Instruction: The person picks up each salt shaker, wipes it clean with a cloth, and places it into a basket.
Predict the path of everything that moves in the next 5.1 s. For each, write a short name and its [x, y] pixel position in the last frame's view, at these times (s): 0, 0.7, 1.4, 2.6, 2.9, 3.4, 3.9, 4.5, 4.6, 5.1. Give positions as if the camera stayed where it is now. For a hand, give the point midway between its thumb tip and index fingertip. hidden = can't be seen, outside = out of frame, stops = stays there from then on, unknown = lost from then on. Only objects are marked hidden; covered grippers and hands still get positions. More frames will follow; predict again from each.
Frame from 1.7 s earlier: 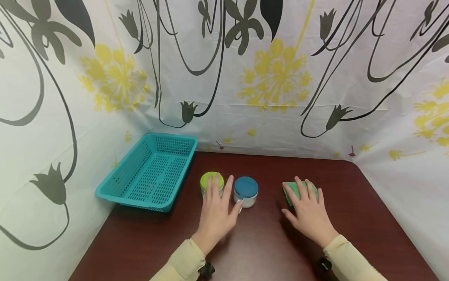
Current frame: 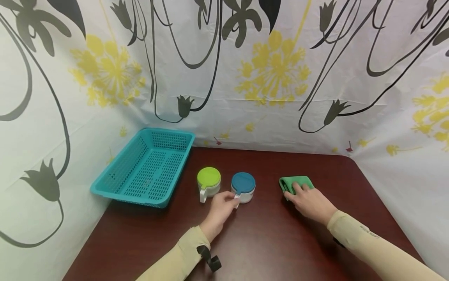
blue-lidded salt shaker: [243, 187] [242, 188] [243, 189] [245, 191] [245, 192] [243, 195] stops
green folded cloth: [295, 184] [293, 185] [292, 184] [290, 175] [282, 171] [259, 182] [250, 194] [260, 183] stops
right hand: [296, 196] [296, 188] [296, 188] [298, 175] [290, 170] [265, 184] [256, 198] [267, 186] [268, 184] [269, 182]

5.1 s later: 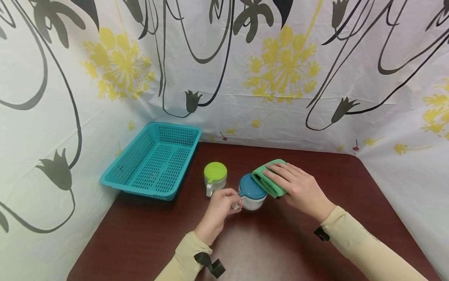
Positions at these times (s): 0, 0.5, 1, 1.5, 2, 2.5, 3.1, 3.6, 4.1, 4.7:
green folded cloth: [269, 178] [257, 187] [256, 189] [270, 177] [270, 176] [266, 177] [254, 189] [259, 186] [273, 176] [271, 177]
right hand: [277, 179] [262, 189] [261, 191] [275, 179] [275, 178] [271, 179] [258, 193] [264, 189] [281, 176] [279, 177]

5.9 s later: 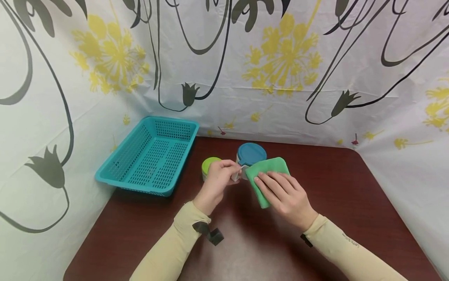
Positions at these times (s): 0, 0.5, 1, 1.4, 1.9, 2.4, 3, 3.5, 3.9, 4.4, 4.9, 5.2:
green folded cloth: [267, 179] [263, 185] [264, 184] [272, 173] [268, 177] [266, 189] [268, 189] [292, 168] [280, 169] [273, 178] [268, 192] [271, 191]
right hand: [265, 182] [261, 188] [265, 187] [271, 178] [268, 183] [269, 192] [272, 191] [298, 171] [284, 171] [272, 184] [272, 194] [275, 194]

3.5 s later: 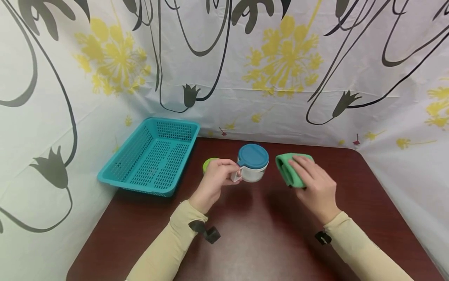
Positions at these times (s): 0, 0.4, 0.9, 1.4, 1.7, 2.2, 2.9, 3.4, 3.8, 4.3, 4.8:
green folded cloth: [293, 169] [280, 169] [273, 178] [268, 192] [271, 191] [282, 181] [270, 170] [273, 173] [272, 176] [274, 176] [284, 167]
right hand: [298, 171] [284, 171] [272, 184] [272, 194] [275, 195] [282, 185] [276, 170] [278, 170] [277, 172] [279, 172] [288, 163]

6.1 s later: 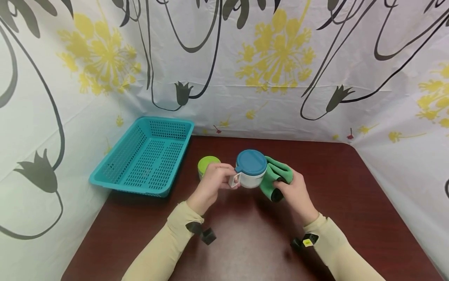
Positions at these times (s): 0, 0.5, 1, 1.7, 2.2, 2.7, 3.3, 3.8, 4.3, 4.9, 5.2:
blue-lidded salt shaker: [251, 168] [254, 173] [256, 177] [257, 178] [257, 181] [256, 181] [258, 186] [258, 186] [260, 188] [259, 190] [260, 192]
green folded cloth: [276, 176] [282, 168] [288, 163] [283, 178] [283, 184] [282, 178] [285, 164] [281, 175] [282, 183] [282, 184] [278, 176]
left hand: [242, 175] [242, 179] [243, 183] [244, 183] [242, 183] [241, 183] [243, 188] [242, 187] [243, 188] stops
right hand: [277, 171] [282, 163] [290, 157] [280, 174] [280, 179] [280, 174] [287, 159] [279, 171] [276, 180] [276, 180] [277, 173]

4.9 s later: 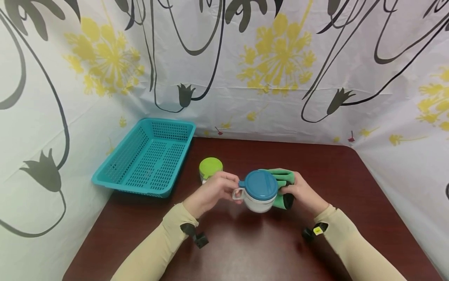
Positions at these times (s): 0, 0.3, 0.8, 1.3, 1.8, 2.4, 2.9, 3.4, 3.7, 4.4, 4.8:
blue-lidded salt shaker: [260, 190] [261, 193] [262, 193] [263, 194] [262, 194] [258, 195] [259, 198] [260, 202] [261, 205] [260, 200] [260, 198]
green folded cloth: [283, 185] [279, 178] [279, 167] [276, 172] [279, 180] [277, 182] [272, 177] [274, 173] [270, 177] [278, 195] [279, 199]
right hand: [277, 181] [278, 175] [280, 164] [277, 171] [272, 184] [273, 184] [271, 179] [274, 171] [270, 178] [265, 196] [266, 195]

